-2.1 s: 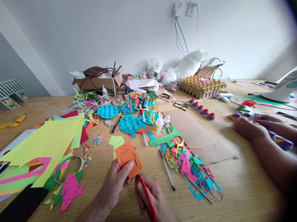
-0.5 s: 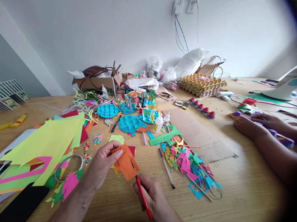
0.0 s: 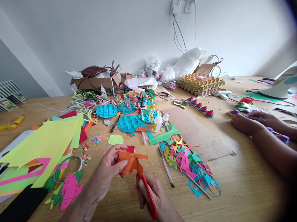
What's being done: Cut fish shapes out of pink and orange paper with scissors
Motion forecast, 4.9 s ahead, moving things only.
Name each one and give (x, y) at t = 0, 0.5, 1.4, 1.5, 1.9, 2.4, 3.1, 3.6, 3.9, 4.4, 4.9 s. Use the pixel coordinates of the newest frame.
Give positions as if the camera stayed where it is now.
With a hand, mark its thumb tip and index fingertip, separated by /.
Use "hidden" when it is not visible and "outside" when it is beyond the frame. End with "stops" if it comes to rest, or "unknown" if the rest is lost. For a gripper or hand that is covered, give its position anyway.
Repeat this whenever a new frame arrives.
orange paper with fish outline: (129, 163) (135, 169) (139, 168) (140, 168) (139, 169) (139, 171) (141, 171) (141, 173) (138, 175) (132, 179) (131, 179)
red-handled scissors: (144, 184) (146, 185) (147, 187) (148, 187) (148, 189) (149, 190) (151, 190) (150, 190) (149, 191) (147, 195) (146, 194)
left hand: (129, 158)/(126, 150) (134, 162)/(130, 164) (139, 163)/(136, 171) (140, 162)/(137, 172) (137, 160)/(131, 171) (138, 161)/(134, 171) (138, 160)/(136, 171) (137, 162)/(130, 171) (137, 163)/(129, 173) (133, 167)/(126, 174) (134, 168)/(124, 172)
right hand: (139, 178)/(140, 192) (140, 178)/(137, 195) (140, 178)/(131, 196) (140, 177)/(130, 193) (139, 178)/(140, 203) (141, 180)/(140, 203) (145, 181)/(142, 205) (143, 182)/(140, 204) (142, 182)/(141, 205) (138, 186)/(138, 202) (139, 185)/(140, 204)

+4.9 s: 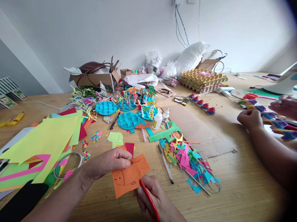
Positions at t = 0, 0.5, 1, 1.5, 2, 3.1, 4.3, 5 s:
orange paper with fish outline: (130, 176) (127, 177) (138, 159) (140, 158) (127, 152) (130, 156) (133, 156) (134, 158)
red-handled scissors: (145, 191) (144, 192) (149, 180) (150, 180) (164, 186) (149, 180) (151, 181) (152, 181)
left hand: (133, 165)/(122, 169) (128, 165)/(117, 164) (126, 143)/(131, 148) (139, 153)/(137, 153) (129, 145)/(129, 146) (137, 151)/(136, 152) (140, 153)/(138, 156) (142, 154)/(140, 157)
right hand: (138, 182)/(139, 200) (136, 184)/(143, 202) (142, 171)/(141, 187) (143, 171)/(139, 184) (157, 184)/(162, 203) (142, 172)/(143, 191) (145, 173)/(145, 190) (145, 173)/(146, 190)

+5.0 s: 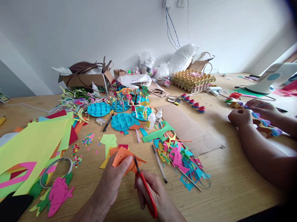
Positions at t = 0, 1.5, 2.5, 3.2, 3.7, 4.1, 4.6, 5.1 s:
orange paper with fish outline: (126, 160) (126, 160) (124, 166) stops
left hand: (134, 156)/(132, 159) (133, 157)/(132, 158) (132, 160)/(132, 160) (132, 160)/(135, 157) (133, 160)/(137, 157) (132, 161)/(138, 157) (132, 161)/(137, 159) (133, 161)/(139, 159)
right hand: (137, 175)/(138, 192) (138, 176)/(141, 194) (137, 183)/(144, 198) (135, 183)/(141, 200) (136, 181)/(143, 199) (135, 183)/(144, 199) stops

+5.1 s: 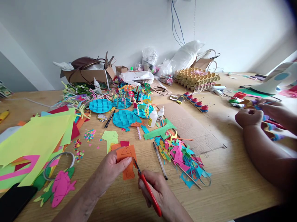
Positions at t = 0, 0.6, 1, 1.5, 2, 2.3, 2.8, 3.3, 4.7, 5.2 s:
orange paper with fish outline: (127, 162) (128, 162) (127, 162) (126, 163) (125, 164) (126, 164) (126, 165) (131, 167) stops
left hand: (134, 157)/(141, 155) (136, 158)/(141, 158) (135, 158)/(141, 156) (135, 158)/(140, 157) (134, 156)/(136, 157) (134, 156)/(138, 154) (133, 154)/(136, 155) (137, 156)/(141, 156) (138, 157)/(140, 157) (137, 157)/(137, 161)

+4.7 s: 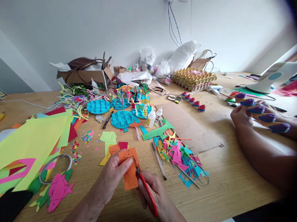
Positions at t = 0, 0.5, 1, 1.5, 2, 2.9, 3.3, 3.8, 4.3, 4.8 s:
orange paper with fish outline: (130, 169) (130, 168) (131, 169) (131, 171) (131, 171) (130, 174) (130, 174) stops
left hand: (136, 158)/(139, 158) (135, 158)/(135, 162) (133, 158)/(135, 161) (136, 159)/(138, 159) (136, 158)/(139, 159) (132, 158)/(131, 152) (133, 159)/(134, 159) (136, 160)/(134, 166) (134, 161)/(135, 161) (132, 160)/(132, 158)

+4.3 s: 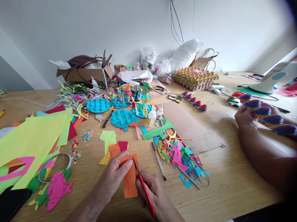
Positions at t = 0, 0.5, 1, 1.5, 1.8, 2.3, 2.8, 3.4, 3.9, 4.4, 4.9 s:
orange paper with fish outline: (130, 176) (129, 176) (127, 178) (126, 179) (125, 182) (121, 184) (118, 187) (114, 188) (123, 165) (112, 161) (103, 159)
red-handled scissors: (143, 184) (142, 184) (141, 185) (141, 185) (140, 186) (140, 187) (140, 190) (140, 191) (145, 178) (132, 178) (124, 175)
left hand: (134, 161)/(134, 161) (132, 160)/(132, 158) (133, 161)/(132, 166) (132, 160)/(132, 166) (133, 163)/(131, 171) (131, 165)/(127, 174) (130, 169)/(127, 173) (129, 171)/(122, 175) (111, 203)/(128, 173) unknown
right hand: (136, 178)/(142, 194) (134, 180)/(141, 194) (135, 179)/(141, 194) (134, 179)/(142, 193) (133, 180)/(142, 193) (133, 181)/(143, 195) (133, 185)/(142, 196) (133, 185)/(144, 198) (138, 171)/(136, 186) (125, 171)/(124, 184) (116, 171)/(116, 182)

